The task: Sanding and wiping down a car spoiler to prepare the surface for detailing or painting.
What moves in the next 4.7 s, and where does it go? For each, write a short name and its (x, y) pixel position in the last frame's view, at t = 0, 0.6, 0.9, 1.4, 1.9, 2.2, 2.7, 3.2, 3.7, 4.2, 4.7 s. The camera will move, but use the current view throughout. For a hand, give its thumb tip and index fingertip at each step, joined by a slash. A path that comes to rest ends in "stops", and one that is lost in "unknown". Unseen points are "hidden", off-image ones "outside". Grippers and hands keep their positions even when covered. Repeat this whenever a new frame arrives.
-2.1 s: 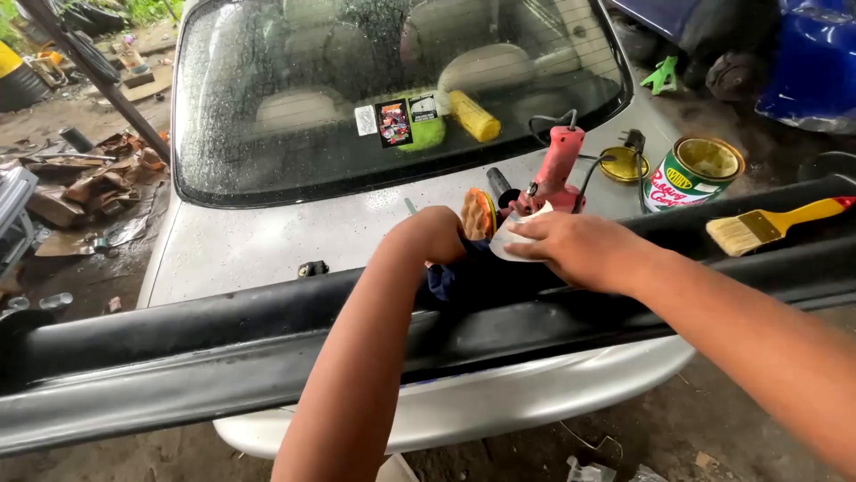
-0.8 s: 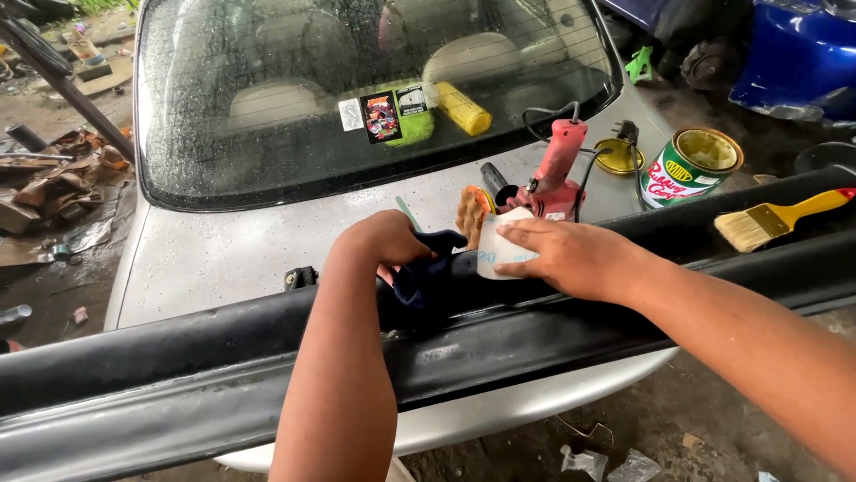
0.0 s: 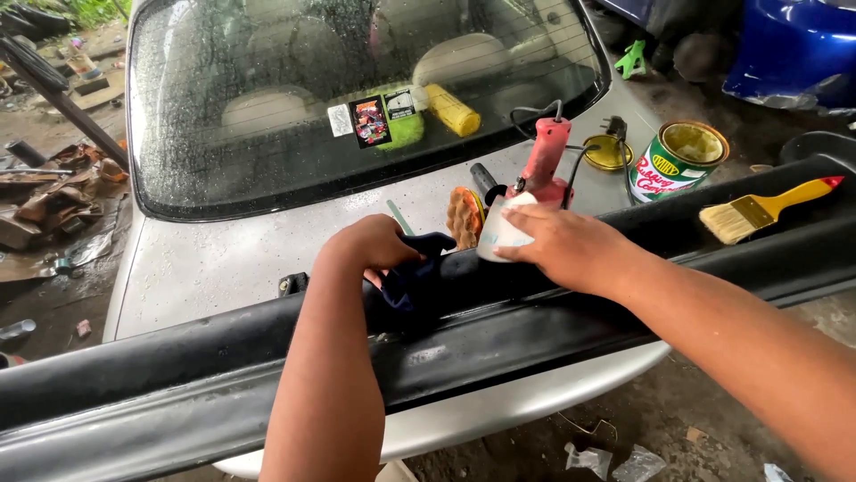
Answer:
dark blue cloth: (415, 272) (421, 276) (419, 273) (502, 267) (467, 268) (449, 250) (493, 284) (424, 282) (477, 252) (487, 263) (494, 280)
white sandpaper sheet: (506, 228) (498, 241) (495, 239) (532, 194) (523, 202) (518, 206) (530, 201) (511, 233) (525, 232) (540, 236) (557, 227)
left hand: (418, 260)/(405, 257) (423, 265)/(410, 262) (422, 262)/(408, 260) (513, 263)/(502, 246) (467, 271)/(461, 265) (448, 252)/(435, 245) (509, 279)/(503, 259) (414, 273)/(401, 270) (478, 243)/(459, 237) (506, 256)/(486, 235) (509, 260)/(488, 251)
right hand: (531, 247)/(504, 254) (526, 258)/(496, 267) (519, 257)/(498, 263) (540, 220)/(526, 216) (545, 226)/(518, 229) (542, 233)/(513, 233) (545, 231)/(527, 228) (537, 248)/(517, 251) (540, 258)/(515, 260) (559, 260)/(530, 260) (583, 255)/(548, 250)

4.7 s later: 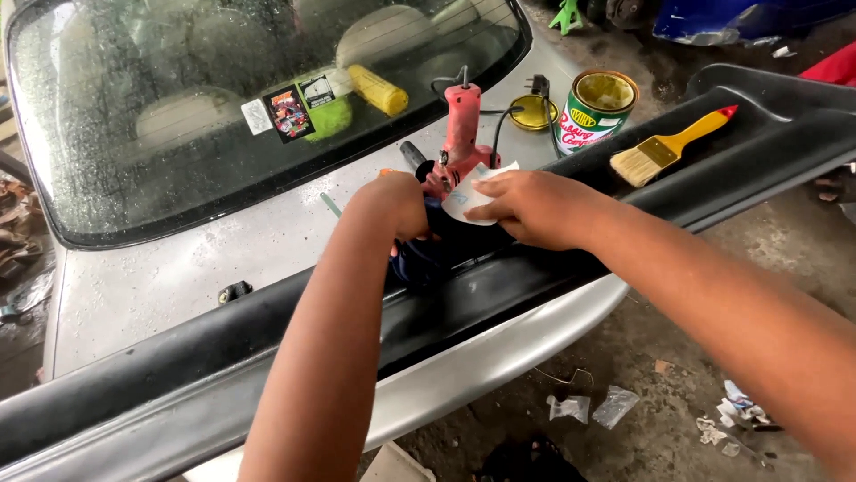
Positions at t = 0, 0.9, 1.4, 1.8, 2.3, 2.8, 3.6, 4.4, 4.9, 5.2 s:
dark blue cloth: (421, 257) (442, 247) (439, 241) (417, 245) (481, 211) (486, 228) (524, 202) (508, 235) (505, 228) (513, 203)
white sandpaper sheet: (476, 194) (481, 192) (488, 193) (477, 211) (544, 136) (543, 135) (577, 119) (571, 130) (583, 153) (582, 143)
left hand: (432, 236)/(412, 229) (468, 243)/(439, 233) (457, 231)/(434, 225) (412, 229)/(398, 236) (493, 215)/(476, 211) (473, 230)/(463, 220) (532, 204)/(521, 195) (510, 227)/(491, 194) (504, 241)/(499, 216) (520, 207)/(506, 191)
right hand: (504, 218)/(472, 219) (504, 214)/(473, 218) (509, 217)/(478, 222) (508, 232)/(473, 240) (539, 171)/(523, 167) (539, 169)/(522, 167) (565, 153)/(543, 144) (590, 154)/(562, 144) (608, 168)/(572, 174) (608, 162)/(574, 164)

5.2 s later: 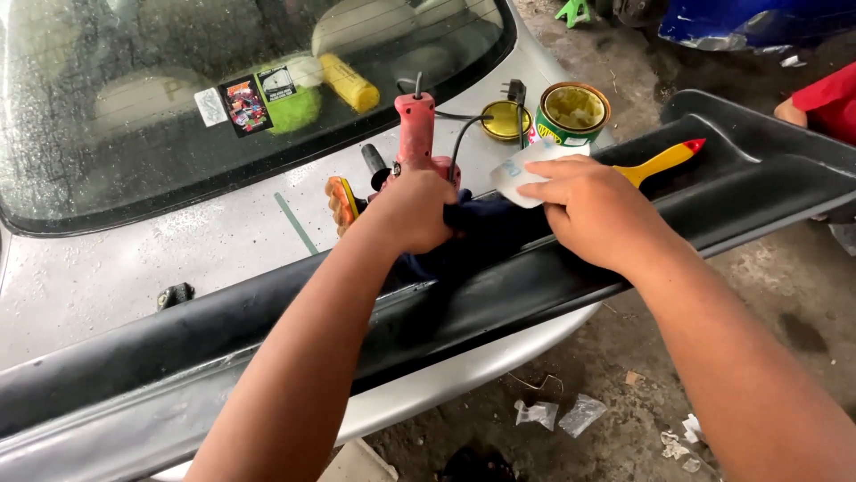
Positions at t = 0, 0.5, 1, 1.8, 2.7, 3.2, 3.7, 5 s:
dark blue cloth: (461, 228) (461, 219) (476, 249) (568, 233) (510, 247) (469, 239) (458, 259) (468, 238)
white sandpaper sheet: (530, 174) (536, 164) (526, 195) (593, 168) (570, 164) (518, 165) (513, 196) (542, 168)
yellow paintbrush: (647, 167) (647, 167) (647, 167) (623, 183) (602, 144) (484, 146) (470, 163) (485, 159)
left hand: (467, 234)/(457, 214) (478, 228)/(468, 187) (487, 216)/(495, 218) (562, 197)/(564, 203) (547, 188)/(552, 186) (500, 182)/(503, 180) (452, 231)/(480, 232) (524, 228)/(490, 150)
right hand: (555, 198)/(521, 196) (553, 180)/(523, 168) (571, 194)/(547, 174) (617, 203)/(631, 172) (618, 162)/(623, 126) (519, 163)/(511, 132) (477, 190)/(473, 168) (581, 176)/(559, 176)

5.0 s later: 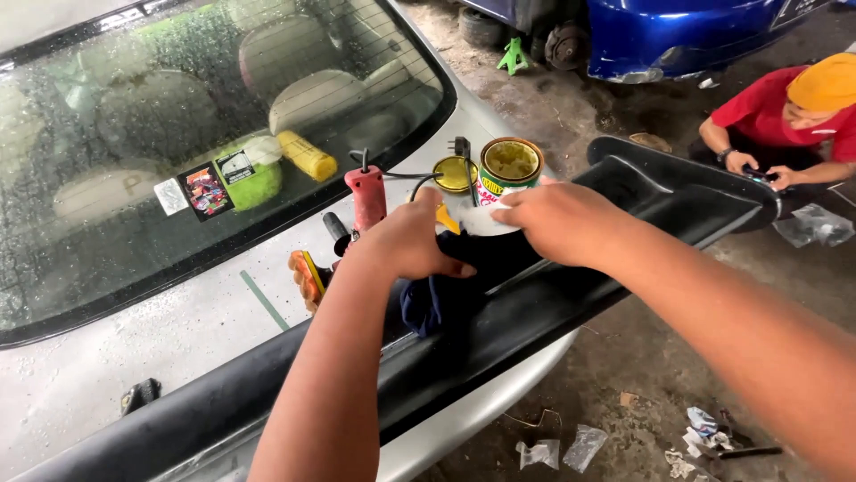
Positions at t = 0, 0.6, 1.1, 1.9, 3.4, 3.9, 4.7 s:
dark blue cloth: (425, 292) (472, 281) (430, 284) (425, 290) (414, 299) (464, 273) (476, 253)
white sandpaper sheet: (487, 217) (546, 208) (526, 208) (465, 232) (458, 236) (519, 218) (526, 223)
left hand: (474, 277)/(436, 206) (483, 268)/(470, 248) (414, 298)/(390, 262) (428, 287)/(402, 274) (415, 286)/(393, 282) (457, 286)/(445, 266) (500, 267)/(481, 238)
right hand: (521, 221)/(503, 222) (572, 229)/(551, 216) (535, 234)/(516, 227) (470, 268)/(441, 252) (465, 272)/(436, 261) (518, 254)/(491, 243) (535, 257)/(503, 245)

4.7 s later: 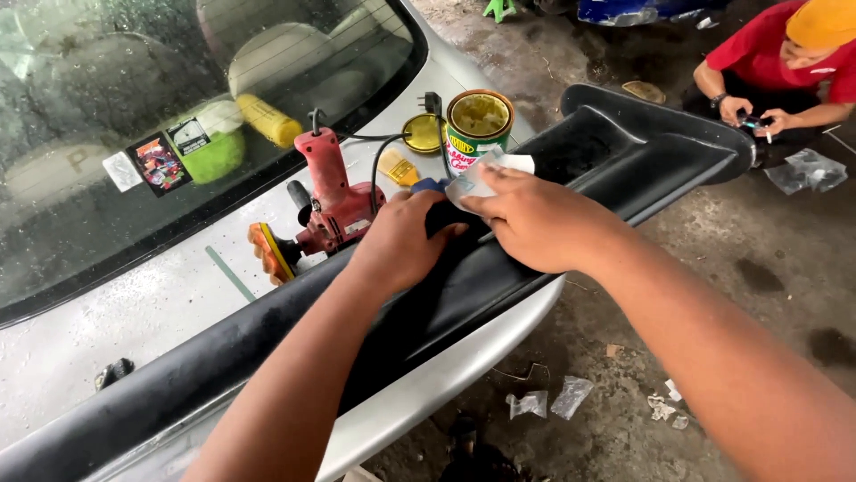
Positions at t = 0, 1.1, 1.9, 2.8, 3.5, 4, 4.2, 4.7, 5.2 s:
dark blue cloth: (439, 214) (410, 251) (436, 220) (496, 191) (457, 237) (515, 192) (527, 173) (539, 193) (579, 150)
white sandpaper sheet: (487, 179) (484, 186) (492, 181) (553, 141) (565, 130) (568, 126) (580, 122) (602, 97) (625, 76)
left hand: (463, 227)/(445, 198) (431, 235)/(398, 247) (461, 239)/(421, 211) (508, 191)/(485, 173) (491, 219)/(453, 228) (531, 184)/(513, 173) (538, 183)/(525, 174) (564, 167)/(551, 168) (592, 119)/(570, 146)
right hand: (496, 216)/(464, 205) (494, 211)/(472, 210) (498, 209)/(472, 206) (550, 172)/(529, 167) (558, 165)/(539, 158) (561, 167)/(543, 163) (565, 166)/(553, 159) (594, 151)/(573, 135) (639, 105)/(602, 100)

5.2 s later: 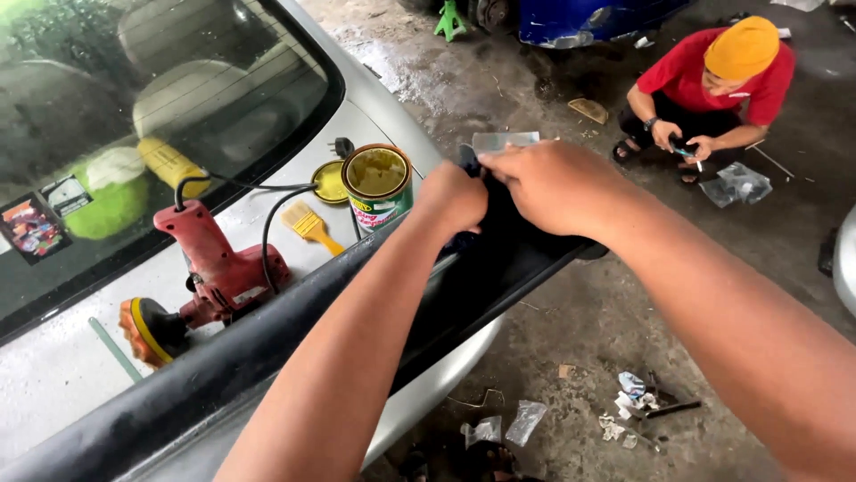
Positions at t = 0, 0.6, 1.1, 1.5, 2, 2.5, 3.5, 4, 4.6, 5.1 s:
dark blue cloth: (479, 208) (504, 153) (508, 142) (534, 155) (527, 159) (541, 168) (535, 204) (534, 211) (562, 244) (533, 271)
white sandpaper sheet: (503, 145) (508, 137) (512, 131) (516, 125) (508, 127) (550, 111) (529, 123) (564, 95) (550, 98) (605, 279)
left hand: (487, 178)/(472, 201) (500, 134)/(480, 153) (512, 163)/(488, 150) (529, 176)/(509, 157) (521, 179)/(498, 157) (526, 184)/(519, 163) (508, 224)/(512, 200) (512, 233)/(523, 212) (545, 276)/(540, 260) (521, 322)/(523, 277)
right hand: (515, 176)/(487, 166) (532, 144)/(498, 118) (487, 130)/(499, 127) (529, 115)/(549, 120) (541, 105)/(541, 141) (553, 126)/(574, 100) (513, 152)/(526, 132) (528, 141)/(564, 115) (578, 130)/(569, 100) (572, 300)/(581, 297)

